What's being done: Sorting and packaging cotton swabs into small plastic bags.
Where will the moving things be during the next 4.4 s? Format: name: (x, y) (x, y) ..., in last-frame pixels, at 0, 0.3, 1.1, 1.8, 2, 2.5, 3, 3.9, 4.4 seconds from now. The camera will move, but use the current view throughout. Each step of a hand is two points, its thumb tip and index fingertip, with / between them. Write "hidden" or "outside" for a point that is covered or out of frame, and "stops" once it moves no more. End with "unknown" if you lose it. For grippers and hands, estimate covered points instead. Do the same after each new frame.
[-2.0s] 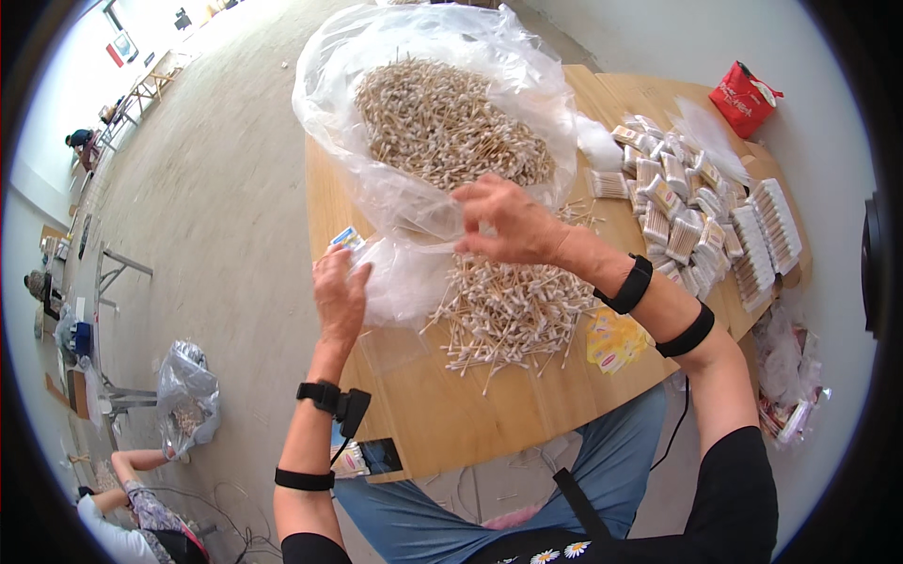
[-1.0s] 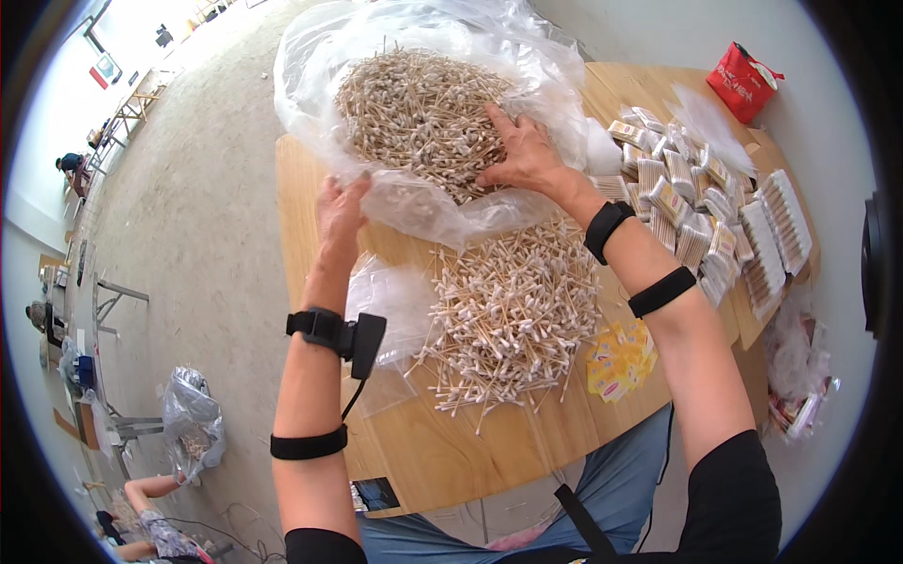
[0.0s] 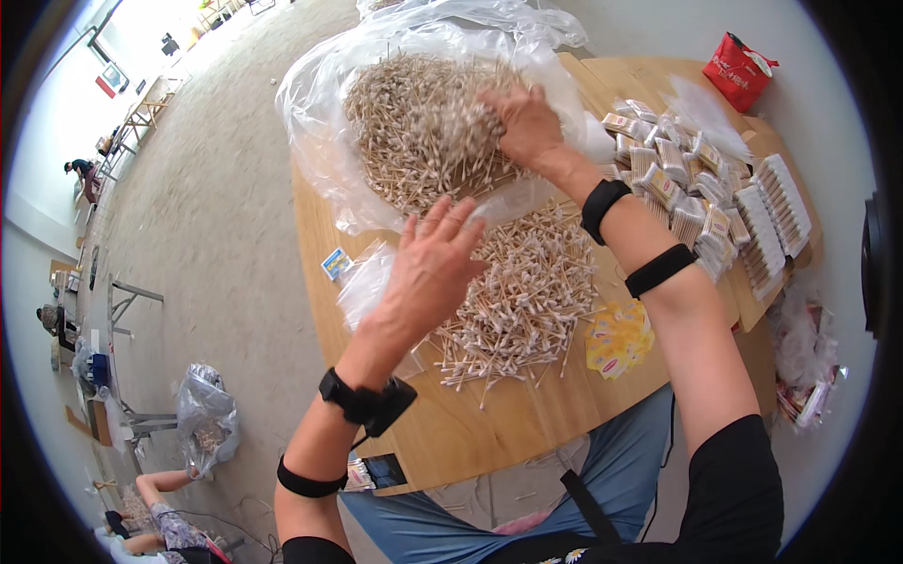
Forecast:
large handful of cotton swabs: (459, 130) (453, 114) (488, 114) (503, 216) (501, 220) (488, 231) hidden hidden hidden
left hand: (479, 269)/(481, 224) (470, 267)/(465, 226) (435, 210)/(439, 175) (472, 240)/(470, 205) (477, 242)/(475, 206) (484, 320)/(470, 276) (409, 353)/(404, 308) (391, 369)/(352, 327) (400, 358)/(356, 313)
right hand: (507, 128)/(479, 93) (503, 119)/(480, 81) (525, 155)/(523, 83) (524, 229)/(532, 179) (512, 224)/(529, 180) (506, 239)/(513, 177) (512, 319)/(506, 261) (434, 309)/(418, 268) (422, 287)/(415, 265)

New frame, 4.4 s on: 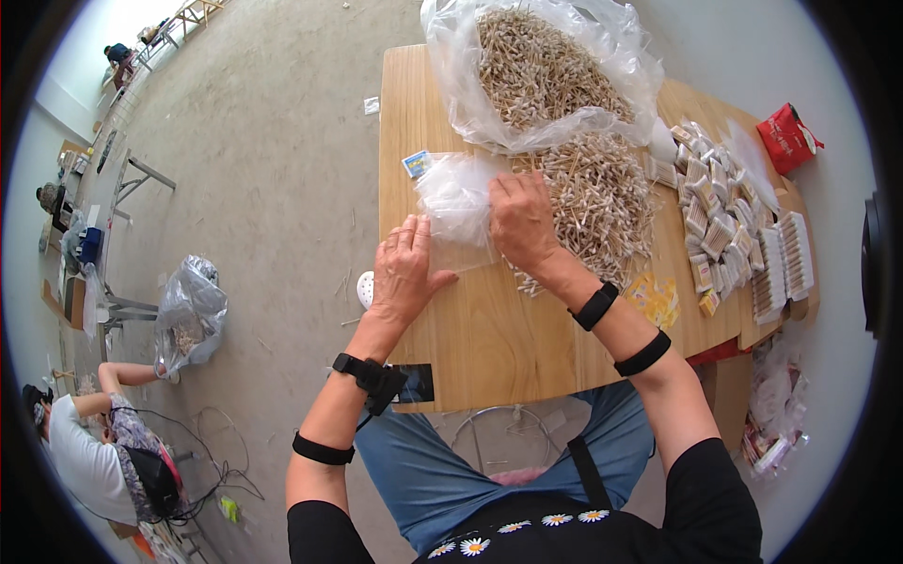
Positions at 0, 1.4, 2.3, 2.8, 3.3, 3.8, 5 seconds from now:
stack of small clear plastic bags: (457, 199) (448, 197) (449, 212) (448, 218) (447, 224) hidden (455, 195)
small blue and white label card: (416, 164) (416, 164) (416, 164) (416, 164) (419, 167) (424, 167) (442, 149)
left hand: (449, 276)/(422, 218) (457, 261)/(432, 195) (466, 279)/(440, 197) unknown
right hand: (494, 211)/(493, 190) (448, 228)/(468, 190) (459, 234)/(457, 201) (522, 188)/(517, 175) (429, 159)/(431, 149) (434, 164)/(439, 156) (505, 291)/(503, 265)

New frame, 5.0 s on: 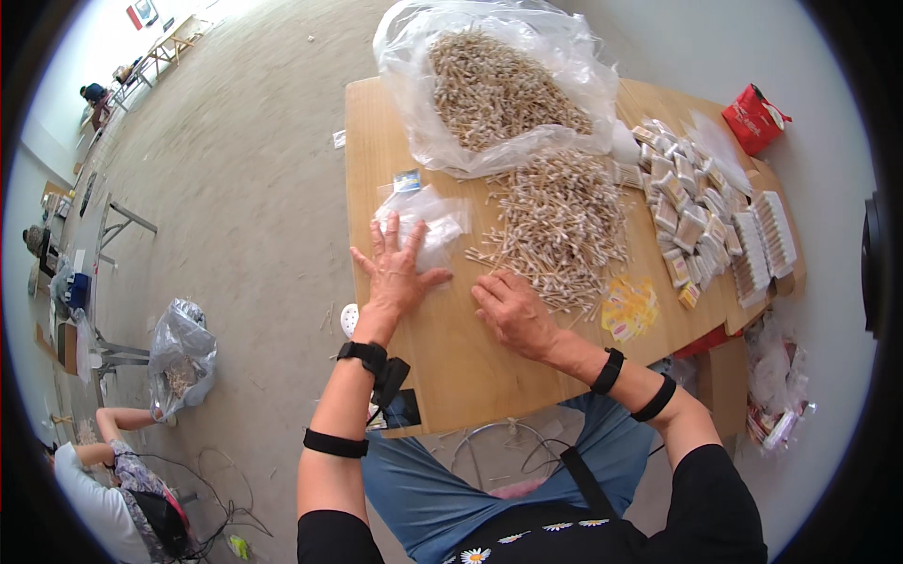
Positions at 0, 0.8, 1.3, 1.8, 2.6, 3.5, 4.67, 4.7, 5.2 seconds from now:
pile of yellow labels: (629, 307) (629, 307) (629, 307) (629, 307) (629, 307) (629, 307) (646, 298) stops
left hand: (447, 279)/(421, 223) (421, 270)/(405, 230) (420, 270)/(407, 233) (422, 271)/(410, 233) (421, 269)/(410, 230) (493, 323)/(483, 287) (508, 364)/(503, 339) (509, 364)/(504, 339) (515, 361)/(507, 336)
right hand: (481, 310)/(477, 285) (496, 286)/(492, 283) (463, 242)/(457, 234) (496, 243)/(491, 237) (503, 276)/(502, 271) (537, 281)/(538, 265) (585, 308)/(597, 274) (587, 308)/(599, 274) (595, 307)/(600, 285)

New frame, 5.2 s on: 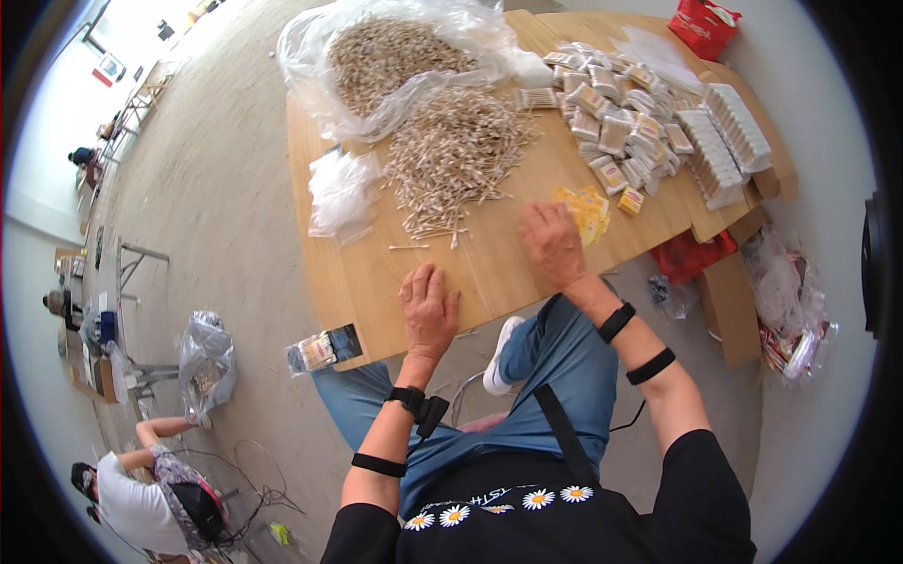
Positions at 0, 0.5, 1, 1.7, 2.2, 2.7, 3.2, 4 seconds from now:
small bunch of aligned cotton swabs: hidden hidden hidden hidden hidden (435, 266) (427, 272) (429, 284)
left hand: (454, 295)/(439, 271) (436, 307)/(423, 281) (454, 307)/(437, 277) stops
right hand: (526, 231)/(525, 209) (447, 267)/(445, 263) (473, 232)/(479, 230) (457, 255)/(462, 246) (480, 225)/(482, 224) (456, 249)/(455, 247) (443, 244)/(442, 241) (446, 262)/(445, 261)

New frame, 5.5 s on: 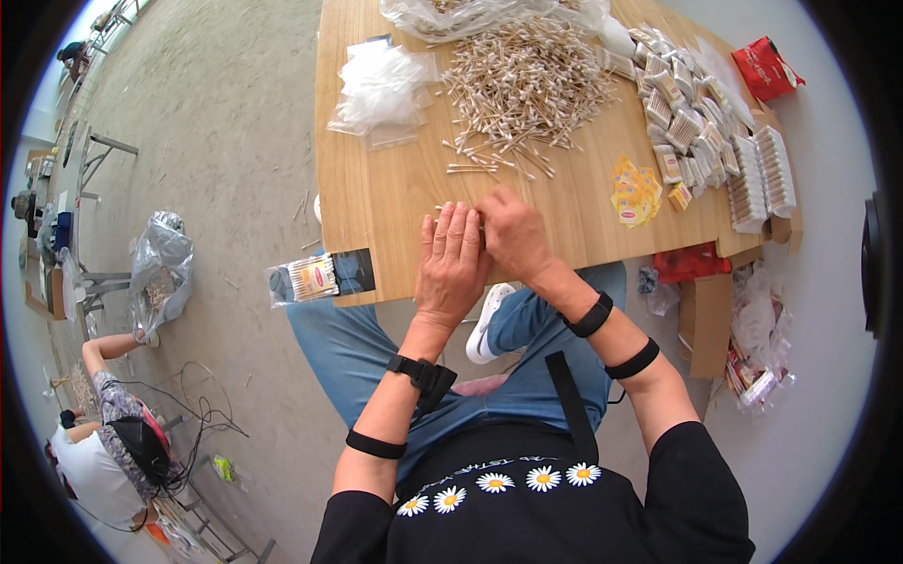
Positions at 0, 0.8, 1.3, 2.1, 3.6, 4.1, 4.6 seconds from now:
left hand: (483, 250)/(472, 217) (485, 252)/(473, 221) (486, 251)/(474, 220) (484, 251)/(472, 217) (447, 267)/(437, 236) (451, 268)/(439, 249) (453, 270)/(441, 254)
right hand: (486, 213)/(485, 210) (484, 190)/(487, 188) (480, 174)/(484, 172) (490, 201)/(487, 192) (471, 289)/(496, 212) (467, 289)/(482, 206) (467, 284)/(481, 205)

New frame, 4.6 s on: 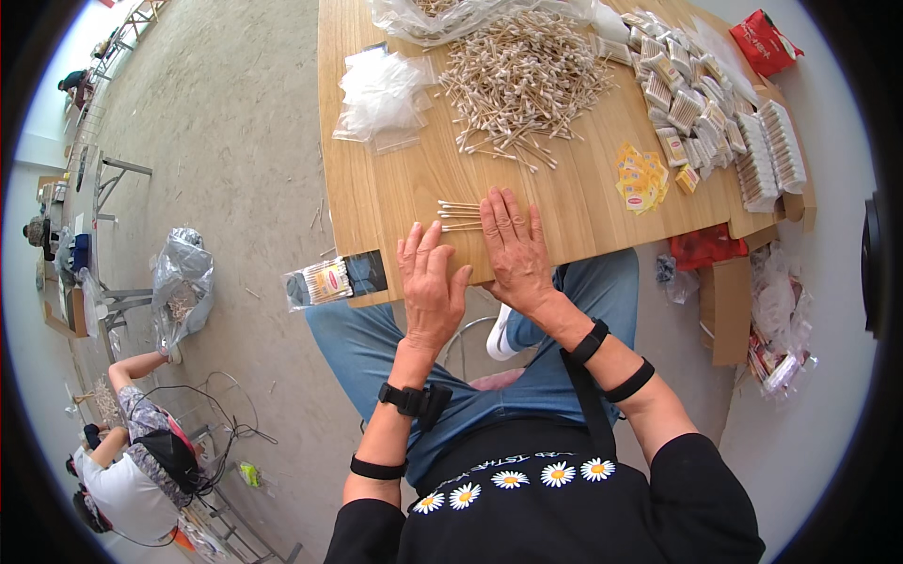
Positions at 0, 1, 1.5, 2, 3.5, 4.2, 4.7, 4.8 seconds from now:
left hand: (463, 267)/(450, 251) (507, 266)/(479, 208) unknown
right hand: (479, 280)/(487, 201) (493, 181)/(496, 150) (526, 152)/(528, 153) (527, 196)/(528, 195) (522, 169)/(519, 169) (495, 186)/(493, 184) (488, 240)/(492, 185) (478, 258)/(490, 184)

